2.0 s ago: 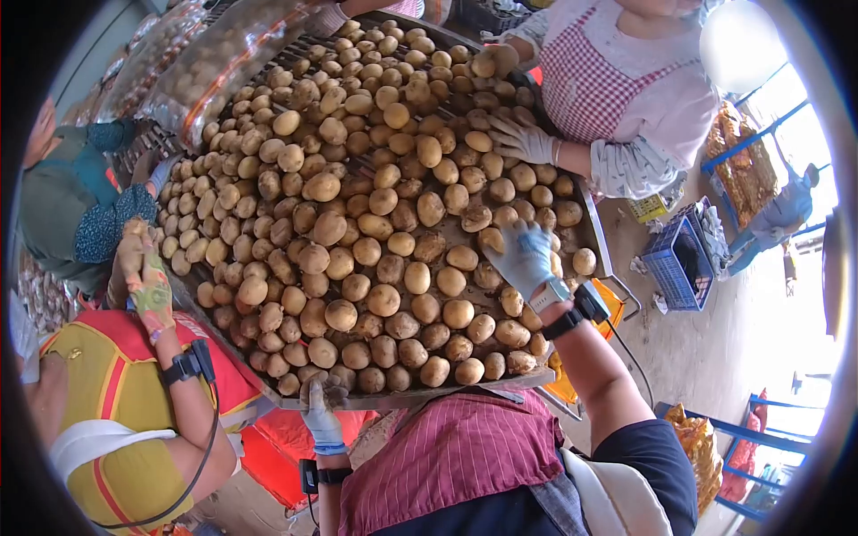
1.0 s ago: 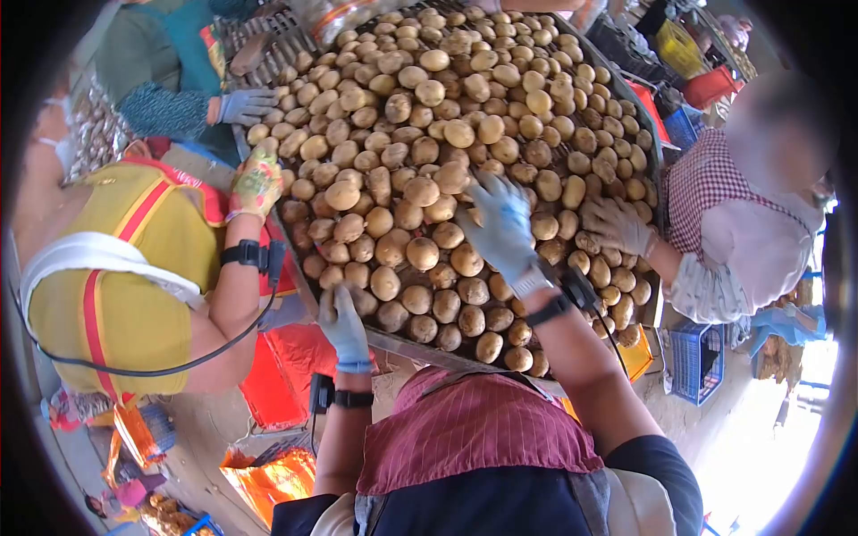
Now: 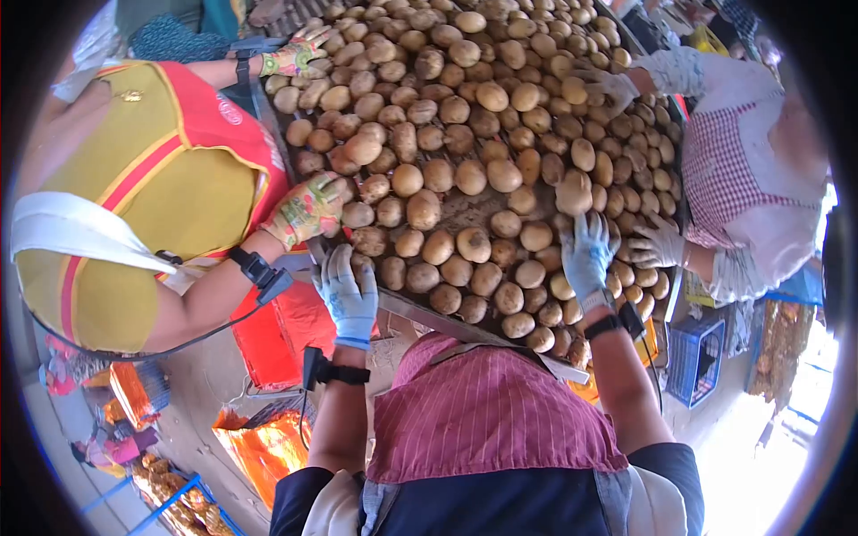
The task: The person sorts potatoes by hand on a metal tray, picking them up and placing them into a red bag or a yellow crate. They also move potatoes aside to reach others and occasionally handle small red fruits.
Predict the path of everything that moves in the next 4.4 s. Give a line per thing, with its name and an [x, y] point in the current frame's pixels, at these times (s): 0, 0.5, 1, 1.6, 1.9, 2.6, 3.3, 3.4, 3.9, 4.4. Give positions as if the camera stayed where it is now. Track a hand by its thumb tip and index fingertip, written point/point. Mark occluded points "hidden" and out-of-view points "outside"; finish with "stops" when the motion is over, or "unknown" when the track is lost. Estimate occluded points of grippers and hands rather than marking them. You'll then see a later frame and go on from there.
left hand: [369, 265]/[351, 247] [400, 263]/[363, 234] [386, 254]/[370, 236] [383, 257]/[369, 241] [383, 258]/[370, 242] [383, 260]/[370, 245] [384, 260]/[371, 245] [383, 259]/[371, 243] [390, 253]/[380, 238] [451, 285]/[406, 248]
right hand: [564, 233]/[580, 210] [503, 316]/[510, 281] [588, 325]/[599, 299] [574, 196]/[600, 172] [558, 256]/[577, 219] [614, 136]/[631, 124] [587, 175]/[584, 166] [574, 152]/[576, 134] [577, 209]/[584, 182] [553, 94]/[558, 81]

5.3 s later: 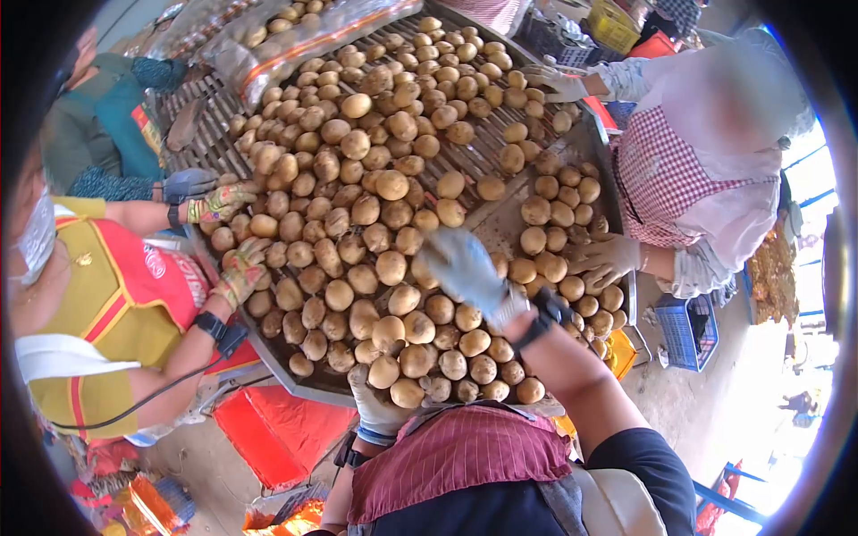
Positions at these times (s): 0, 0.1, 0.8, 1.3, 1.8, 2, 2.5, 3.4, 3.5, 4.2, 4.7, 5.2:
handful of round yellow potatoes: [395, 382] [390, 391] [360, 397] [340, 392] [350, 398] [332, 423] [271, 462] hidden hidden hidden hidden hidden
brown potato with small dark lumps: hidden hidden hidden hidden hidden hidden hidden hidden hidden [358, 468] [386, 468] [429, 467]
left hand: [355, 363]/[397, 343] [342, 384]/[388, 355] [382, 399]/[329, 376] [317, 399]/[333, 358] [312, 399]/[339, 367] [298, 440]/[314, 409] [249, 483]/[257, 474] [449, 365]/[419, 337] [452, 366]/[424, 339] [336, 452]/[352, 449] [365, 453]/[377, 448] [408, 452]/[424, 446]
right hand: [422, 259]/[424, 233] [388, 210]/[395, 175] [518, 292]/[520, 280] [424, 241]/[436, 216] [362, 378]/[359, 371] [330, 409]/[315, 378] [502, 344]/[511, 308] [524, 316]/[528, 292] [522, 317]/[529, 293] [576, 325]/[581, 315] [581, 304]/[598, 277] [567, 317]/[587, 296]

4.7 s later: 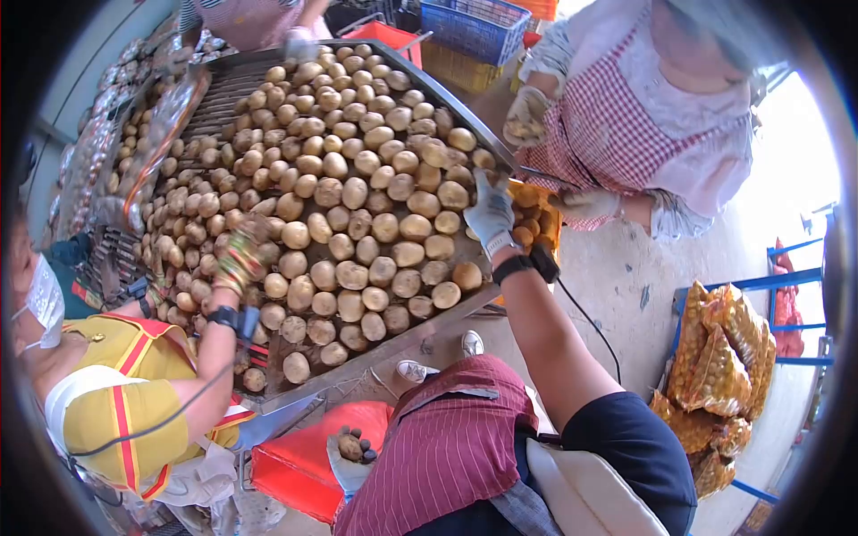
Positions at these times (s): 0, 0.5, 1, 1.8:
brown potato with small dark lumps: [354, 446] [384, 433] [382, 430] [376, 432]
left hand: [327, 439]/[341, 430] [354, 427]/[371, 415] [348, 431]/[364, 411] [326, 427]/[353, 403]
right hand: [473, 208]/[477, 171] [453, 231]/[467, 199] [449, 232]/[442, 206] [468, 212]/[484, 182]

